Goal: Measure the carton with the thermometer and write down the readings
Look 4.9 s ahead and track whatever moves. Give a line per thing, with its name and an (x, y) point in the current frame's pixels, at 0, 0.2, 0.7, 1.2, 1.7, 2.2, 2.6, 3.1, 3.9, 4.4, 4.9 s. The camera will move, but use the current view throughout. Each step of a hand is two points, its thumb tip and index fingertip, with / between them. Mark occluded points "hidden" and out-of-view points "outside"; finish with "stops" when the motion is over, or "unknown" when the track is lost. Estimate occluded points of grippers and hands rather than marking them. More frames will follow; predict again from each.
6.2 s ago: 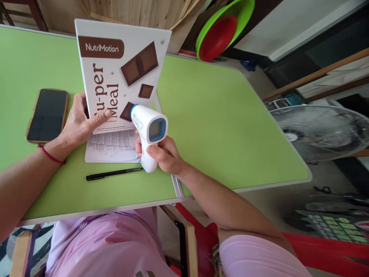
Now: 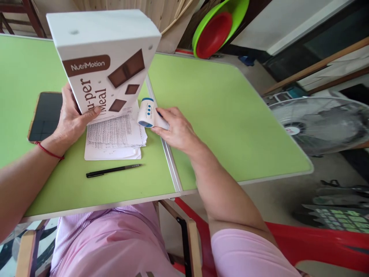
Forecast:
black pen: (114, 170) (114, 170) (114, 170) (180, 122) (162, 128) (161, 129) (160, 130) (161, 130) (162, 129) (162, 129) (165, 127)
left hand: (103, 113)/(82, 85) (104, 113)/(87, 84) (109, 115)/(86, 80) (107, 116)/(84, 82) (111, 121)/(85, 87) (108, 121)/(87, 87) stops
right hand: (147, 128)/(151, 112) (148, 127)/(152, 113) (129, 174)/(128, 162) (146, 139)/(148, 139) (137, 131)/(140, 130) (136, 131)/(139, 133) (136, 132)/(139, 134) (138, 131)/(140, 133) (139, 132)/(141, 133) (138, 132)/(141, 133) (141, 131)/(143, 133)

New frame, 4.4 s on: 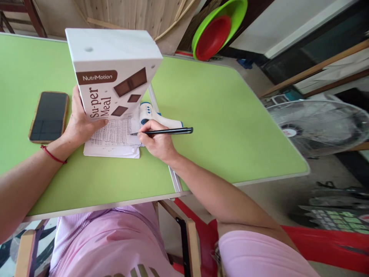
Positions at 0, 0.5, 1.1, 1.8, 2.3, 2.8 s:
black pen: (163, 132) (166, 130) (166, 130) (163, 131) (166, 132) (126, 159)
right hand: (139, 134)/(142, 135) (142, 133)/(144, 135) (143, 133)/(145, 135) (140, 133)/(143, 135) (141, 133)/(143, 133) (138, 141)/(132, 142)

